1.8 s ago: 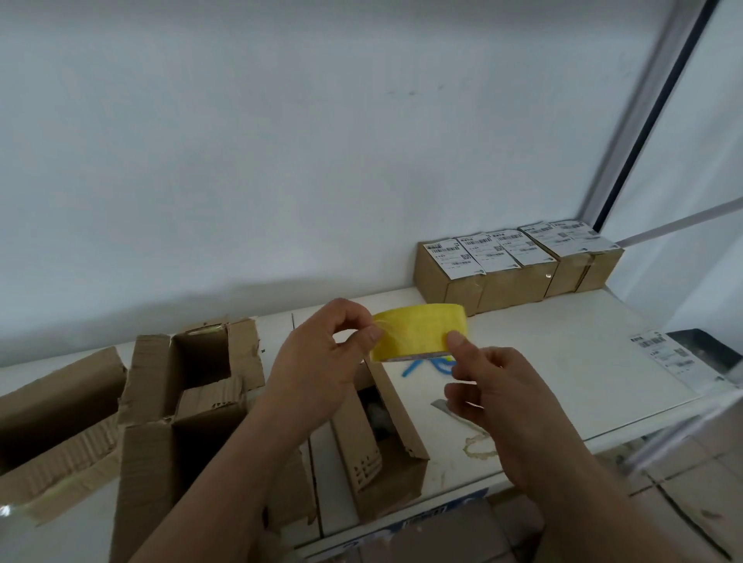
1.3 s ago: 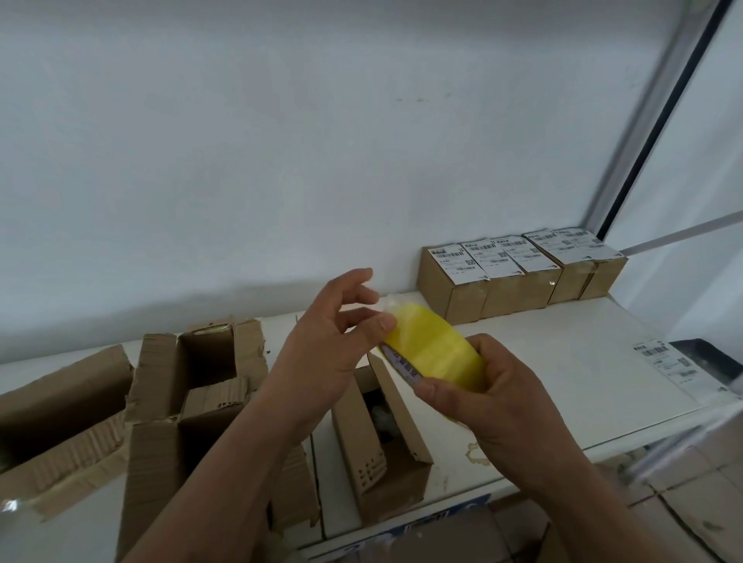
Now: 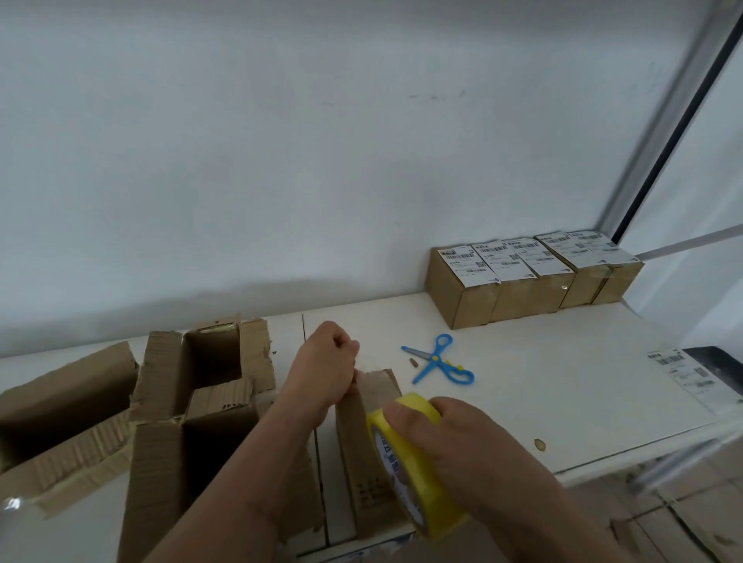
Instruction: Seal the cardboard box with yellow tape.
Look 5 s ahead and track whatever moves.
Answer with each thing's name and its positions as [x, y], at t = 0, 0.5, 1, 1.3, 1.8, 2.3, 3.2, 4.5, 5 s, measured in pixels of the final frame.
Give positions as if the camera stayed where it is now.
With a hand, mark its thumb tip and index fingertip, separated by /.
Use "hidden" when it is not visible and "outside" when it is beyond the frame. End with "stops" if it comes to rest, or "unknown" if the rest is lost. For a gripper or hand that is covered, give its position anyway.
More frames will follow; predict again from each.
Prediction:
yellow tape roll: [416, 467] [410, 486] [398, 457] [399, 449] [391, 446] [385, 443] outside outside [401, 547]
small narrow cardboard box: [367, 453] [367, 453] [367, 453] [367, 453] [355, 441] [362, 459] [378, 460] [378, 437] [381, 417]
left hand: [350, 339]/[351, 346] [348, 332]/[350, 340] [355, 325]/[355, 333] [348, 343]/[349, 348] [336, 372]/[338, 384] [394, 377]/[386, 359] [383, 359]/[375, 365] [416, 461]/[378, 380] [418, 452]/[374, 370]
right hand: [372, 399]/[394, 435] [368, 414]/[384, 435] [364, 381]/[376, 415] [361, 400]/[377, 403] [362, 393]/[374, 405] [368, 381]/[376, 401] [396, 492]/[402, 524] [390, 505]/[382, 501] [385, 507]/[382, 505]

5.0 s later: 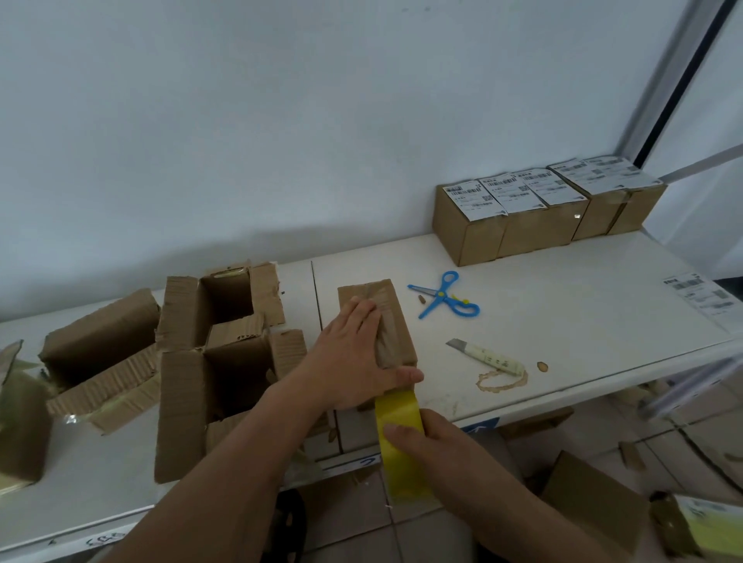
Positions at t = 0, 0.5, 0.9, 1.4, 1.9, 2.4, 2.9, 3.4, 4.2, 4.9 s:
yellow tape roll: [402, 445] [401, 434] [407, 434] [409, 448] [400, 443] [400, 435] [397, 434] [407, 430] stops
small narrow cardboard box: [381, 337] [384, 328] [379, 325] [385, 333] [389, 331] [396, 325] [391, 322] [392, 317] [400, 316] [401, 317]
pale utility knife: [488, 358] [488, 358] [488, 358] [461, 351] [471, 360] [426, 333] [415, 335] [418, 329] [440, 366] [461, 353]
left hand: [418, 369]/[377, 301] [417, 355]/[377, 296] [379, 343]/[377, 355] [397, 397]/[405, 393] [391, 383]/[392, 379] [393, 375]/[394, 370] [403, 375]/[404, 373] [395, 368]/[402, 368] [398, 363]/[402, 363] [406, 361]/[406, 362]
right hand: [387, 412]/[385, 413] [384, 398]/[384, 407] [386, 395]/[385, 409] [450, 355]/[461, 382] [474, 376]/[486, 370] [406, 342]/[416, 332] [394, 351]/[399, 325] [397, 344]/[400, 315] [435, 357]/[427, 361] [457, 330]/[466, 317]

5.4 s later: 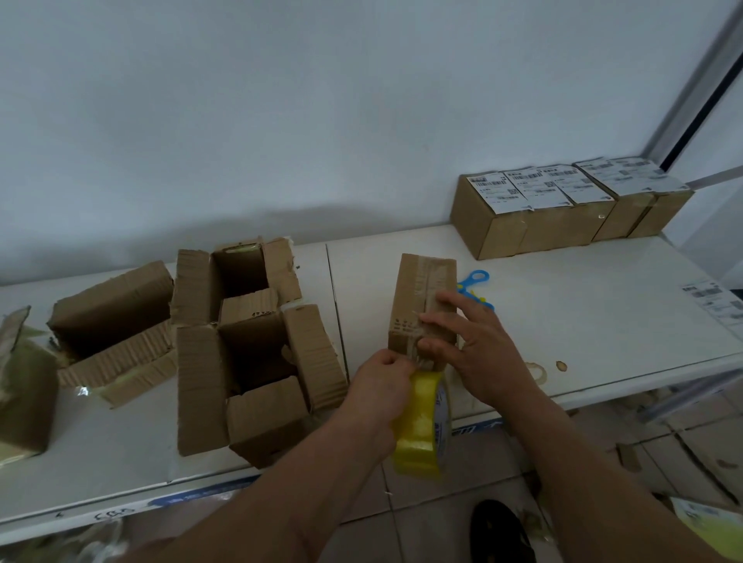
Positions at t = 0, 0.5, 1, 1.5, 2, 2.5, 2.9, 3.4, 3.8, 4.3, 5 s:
yellow tape roll: [421, 423] [407, 417] [409, 410] [420, 408] [419, 412] [372, 400] [139, 437] [272, 385] [281, 378] stops
small narrow cardboard box: [423, 309] [420, 306] [424, 299] [424, 299] [424, 299] [424, 299] [424, 299] [424, 299] [424, 299] [423, 305] [438, 327]
open cardboard box with wide flaps: [260, 381] [260, 381] [260, 381] [260, 381] [260, 381] [260, 381] [141, 386] [173, 392] [168, 383] stops
open cardboard box with torn flaps: [237, 280] [237, 280] [237, 280] [237, 280] [237, 280] [237, 280] [244, 297] [263, 292] stops
left hand: [417, 354]/[420, 359] [402, 351]/[413, 359] [404, 347]/[414, 351] [419, 353]/[431, 341] [421, 349]/[431, 360] [369, 370]/[367, 339] [175, 478]/[180, 458] [299, 438]/[312, 421] [353, 349]/[343, 339] [411, 267]/[397, 264] [439, 290]/[403, 261]
right hand: [422, 340]/[419, 315] [419, 331]/[419, 307] [419, 355]/[418, 349] [431, 344]/[419, 354] [441, 340]/[432, 350] [402, 324]/[385, 334] [262, 412]/[270, 395] [354, 369]/[352, 362] [414, 335]/[417, 326] [401, 341]/[454, 276] [441, 369]/[472, 301]

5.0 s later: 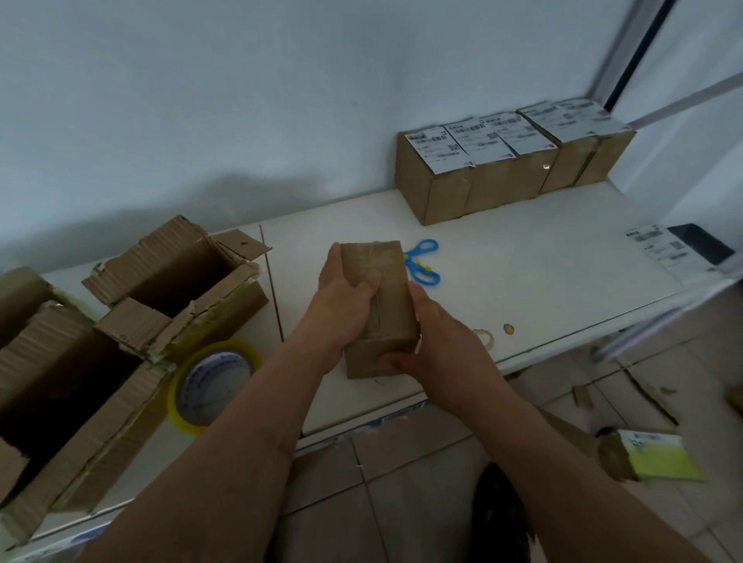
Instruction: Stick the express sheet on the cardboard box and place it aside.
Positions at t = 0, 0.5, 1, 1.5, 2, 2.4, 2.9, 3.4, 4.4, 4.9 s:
small narrow cardboard box: [378, 306] [367, 286] [367, 286] [367, 286] [367, 286] [367, 286] [367, 286] [367, 286] [374, 314] [375, 314]
white express label: [669, 252] [669, 252] [669, 252] [657, 244] [651, 254] [649, 284] [568, 266] [411, 281] [370, 290] [372, 291]
left hand: [374, 268]/[335, 238] [505, 284]/[495, 284] [639, 266]/[629, 259] [639, 253]/[628, 252] [628, 251]/[611, 251] [631, 253]/[609, 249] [476, 318]/[467, 304] [374, 324]/[345, 259] [368, 332]/[343, 271] [375, 324]/[347, 273]
right hand: [381, 353]/[410, 275] [548, 281]/[543, 266] [658, 248]/[670, 236] [648, 256]/[677, 242] [643, 263]/[676, 257] [669, 277]/[679, 285] [605, 247]/[588, 255] [444, 261]/[442, 270] [398, 267]/[400, 279] [402, 271]/[405, 281]

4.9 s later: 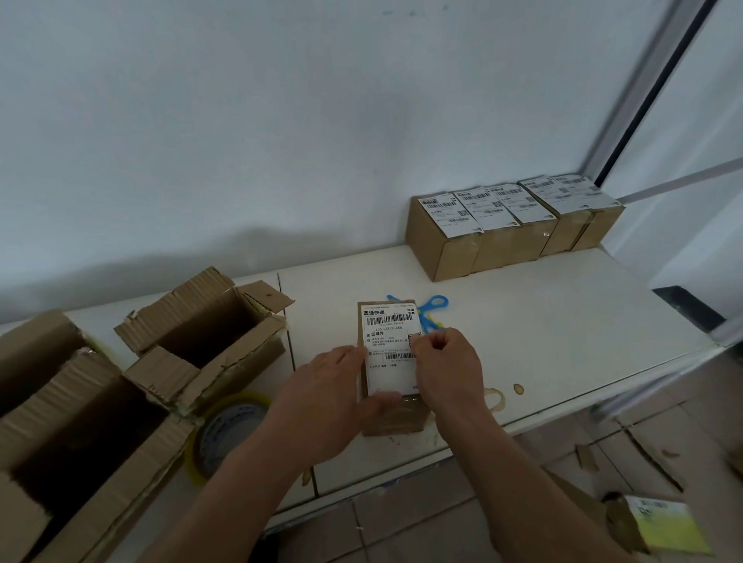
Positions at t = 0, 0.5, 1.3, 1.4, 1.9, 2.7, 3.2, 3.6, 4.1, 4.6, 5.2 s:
small narrow cardboard box: [391, 370] [393, 371] [398, 371] [397, 371] [395, 369] [395, 367] [395, 362] [393, 363] [397, 359] [395, 328] [409, 239]
white express label: [392, 349] [392, 350] [396, 352] [396, 352] [391, 350] [389, 348] [396, 343] [397, 346] [398, 343] [398, 313] [415, 221]
left hand: [398, 384]/[368, 330] [394, 382]/[369, 340] [388, 380]/[372, 363] [389, 381]/[373, 364] [387, 378]/[379, 372] [392, 397]/[382, 380] [387, 397]/[382, 380] [385, 405]/[380, 382] [381, 398]/[379, 373] [383, 375]/[378, 350] [398, 268]/[391, 265]
right hand: [420, 330]/[423, 340] [416, 336]/[433, 324] [367, 306]/[392, 304] [364, 296]/[397, 298] [379, 310]/[415, 287] [354, 313]/[401, 284] [374, 339]/[428, 302] [373, 397]/[424, 317] [382, 401]/[402, 355] [408, 336]/[412, 328] [420, 233]/[427, 238]

